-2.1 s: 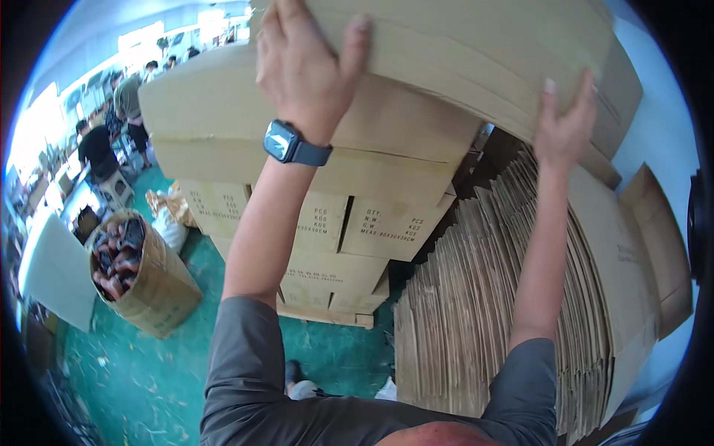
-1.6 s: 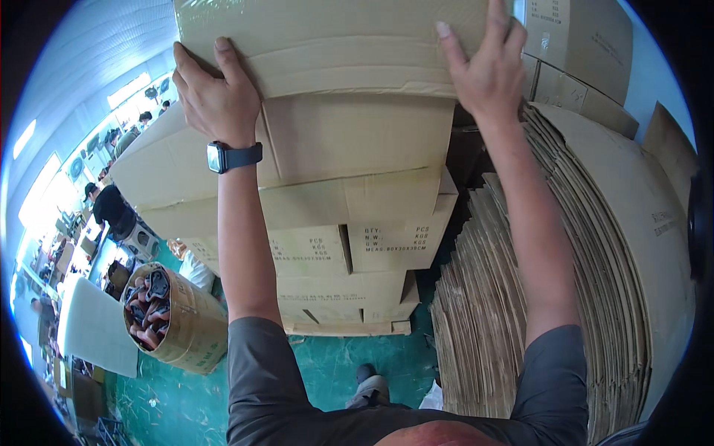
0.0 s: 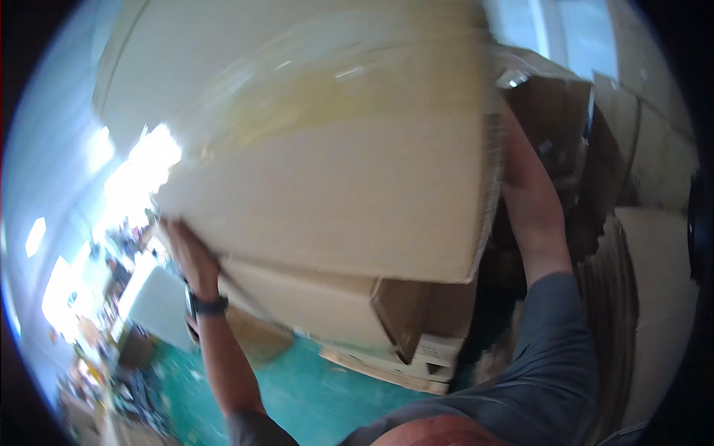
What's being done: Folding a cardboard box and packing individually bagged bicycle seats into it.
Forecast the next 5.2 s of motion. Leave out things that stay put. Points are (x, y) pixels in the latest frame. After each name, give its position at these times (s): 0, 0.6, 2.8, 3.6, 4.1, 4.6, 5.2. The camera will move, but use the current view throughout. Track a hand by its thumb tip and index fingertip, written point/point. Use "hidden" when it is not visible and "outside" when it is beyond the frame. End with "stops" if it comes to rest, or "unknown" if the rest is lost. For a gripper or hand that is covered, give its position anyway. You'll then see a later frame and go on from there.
large taped cardboard carton: (312, 145) (96, 364) hidden hidden hidden hidden hidden
long folding cardboard box: hidden hidden hidden (91, 406) (87, 384) (93, 374) (92, 382)
left hand: (170, 223)/(161, 211) outside/(219, 443) (103, 426)/(99, 432) (99, 392)/(97, 394) (93, 381)/(98, 387) (97, 390)/(101, 395) (95, 398)/(97, 400)

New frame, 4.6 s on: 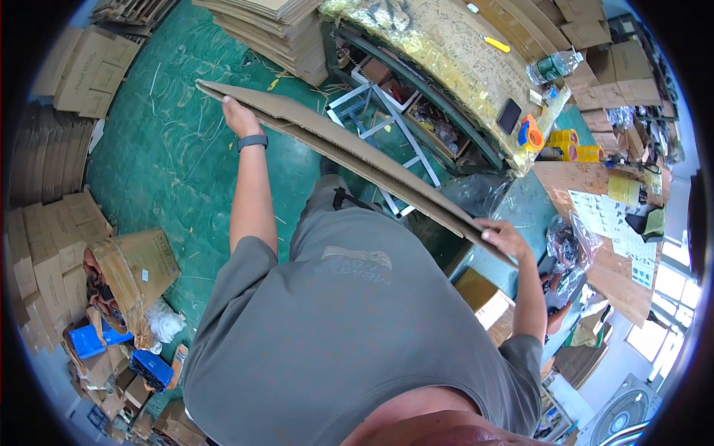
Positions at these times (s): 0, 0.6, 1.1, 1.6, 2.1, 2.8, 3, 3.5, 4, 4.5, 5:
long folding cardboard box: (357, 162) (387, 117) (383, 117) (397, 88) (418, 113) (378, 98) (376, 99) (390, 96) (396, 106) (396, 106) (383, 131)
orange and blue tape dispenser: (530, 134) (530, 134) (530, 134) (530, 134) (530, 134) (453, 77) (450, 88) (378, 176) (413, 180) (394, 138) (326, 62)
left hand: (225, 96)/(227, 92) (269, 51)/(258, 53) (326, 106)/(319, 81) (329, 93)/(339, 52) (385, 99)/(397, 73) (390, 111)/(417, 79) (393, 113)/(421, 84) (396, 104)/(418, 75) (402, 118)/(401, 110) (346, 107)/(377, 101) (282, 67)/(282, 70)
right hand: (484, 233)/(481, 219) (522, 213)/(530, 197) (442, 184)/(474, 165) (471, 83)/(471, 64) (486, 122)/(497, 116) (455, 60)/(455, 66) (442, 72)/(446, 77) (374, 172)/(386, 170) (404, 190)/(421, 177) (403, 178)/(401, 141) (329, 72)/(327, 64)

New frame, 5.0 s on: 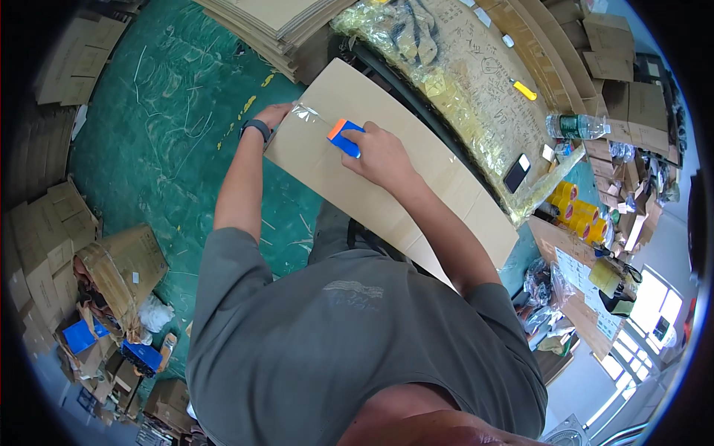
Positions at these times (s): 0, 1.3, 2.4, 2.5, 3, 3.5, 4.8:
long folding cardboard box: (390, 173) (415, 211) (420, 191) (449, 221) (437, 172) (444, 203) (464, 317)
orange and blue tape dispenser: (348, 138) (496, 277) (545, 199) stops
left hand: (291, 98)/(291, 97) (469, 206)/(459, 182) (298, 69)/(279, 78) (238, 52)/(241, 57) (273, 105)/(286, 106) (393, 198)/(386, 176) (408, 394)/(406, 390)
right hand: (350, 153)/(348, 137) (500, 290)/(501, 282) (529, 303)/(523, 299) (546, 360)/(547, 347) (477, 318)/(473, 300) (431, 296)/(428, 282) (440, 380)/(448, 380)

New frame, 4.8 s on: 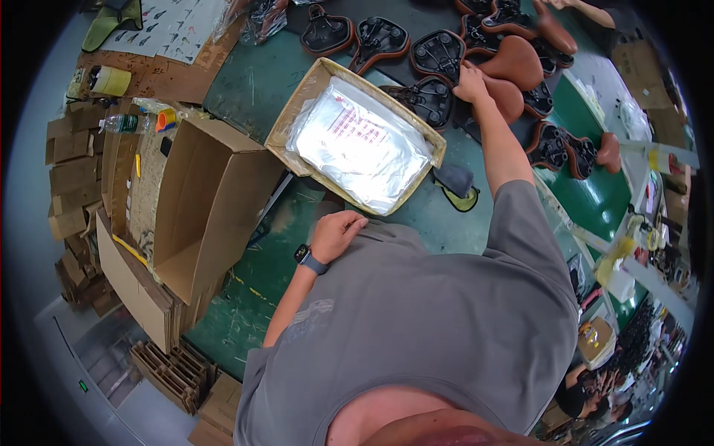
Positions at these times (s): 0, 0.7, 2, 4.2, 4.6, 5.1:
brown bicycle seat with black underside: (424, 100) (417, 97) (417, 207) (607, 212) stops
brown bicycle seat with black underside: (502, 97) (502, 97) (502, 97) (496, 132) (473, 179) (575, 136)
left hand: (365, 221)/(362, 222) (395, 176)/(390, 173) (383, 153)/(377, 158) (373, 129)/(380, 122) (396, 166)/(391, 159) (400, 179)/(395, 165)
right hand: (460, 85)/(461, 66) (440, 104)/(440, 108) (399, 231)/(428, 235) (488, 146)/(509, 150) (448, 184)/(465, 197) (553, 132)/(565, 153)

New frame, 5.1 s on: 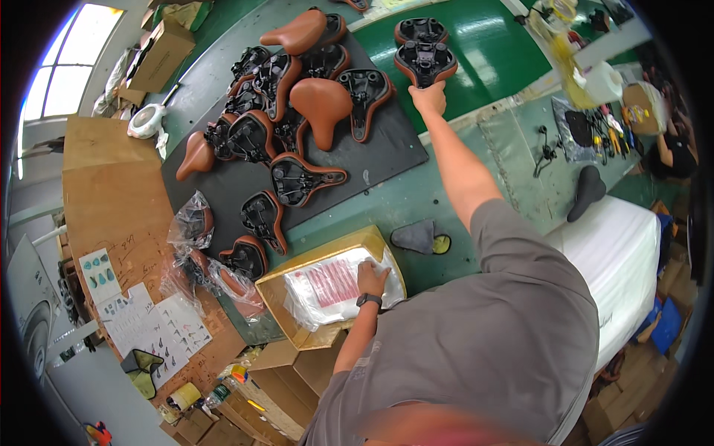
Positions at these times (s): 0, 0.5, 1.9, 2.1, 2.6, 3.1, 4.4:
brown bicycle seat with black underside: (425, 64) (351, 141) (383, 256) (348, 261) (338, 251) (338, 232) (239, 331)
brown bicycle seat with black underside: (301, 178) (301, 178) (301, 178) (301, 178) (301, 178) (301, 178) (358, 259)
clear plastic bag: hidden hidden (351, 257) (340, 263) (335, 269) (335, 267) (237, 331)
left hand: (387, 268)/(374, 265) (381, 269)/(371, 261) (347, 298)/(349, 294) (339, 315)/(344, 313) (272, 336)/(276, 334) (251, 337)/(253, 335) (387, 262)/(380, 259)
right hand: (412, 92)/(440, 85) (380, 157)/(378, 121) (376, 322)/(375, 302) (335, 328)/(334, 313) (310, 343)/(309, 323) (306, 345)/(297, 319) (386, 290)/(394, 271)

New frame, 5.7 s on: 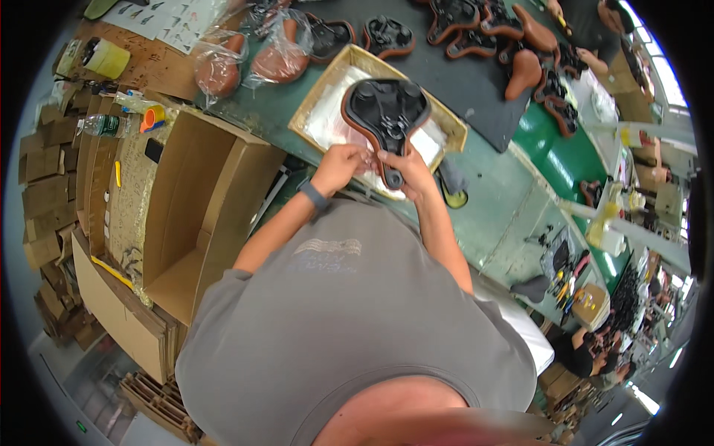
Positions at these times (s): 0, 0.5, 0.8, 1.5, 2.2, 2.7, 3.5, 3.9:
brown bicycle seat with black underside: (386, 117) (392, 22) (322, 34) (236, 36) stops
brown bicycle seat with black underside: (328, 38) (328, 38) (328, 38) (328, 38) (454, 185) (449, 247) (449, 177) (427, 107)
clear plastic bag: (359, 139) (339, 100) (318, 59) (234, 35) stops
clear plastic bag: hidden hidden hidden hidden (372, 131) (372, 131) (374, 132) (340, 104)
left hand: (366, 152)/(373, 158) (252, 62)/(259, 60) (267, 28)/(274, 26) (260, 53)/(261, 47) (419, 138)/(419, 130) (411, 171)/(406, 164) (393, 148)/(394, 154) (282, 92)/(287, 84)
right hand: (379, 153)/(380, 143) (389, 72)/(387, 69) (335, 77)/(348, 42) outside/(327, 13) (468, 208)/(426, 200) (445, 253)/(441, 257) (430, 204)/(430, 188) (409, 140)/(395, 116)

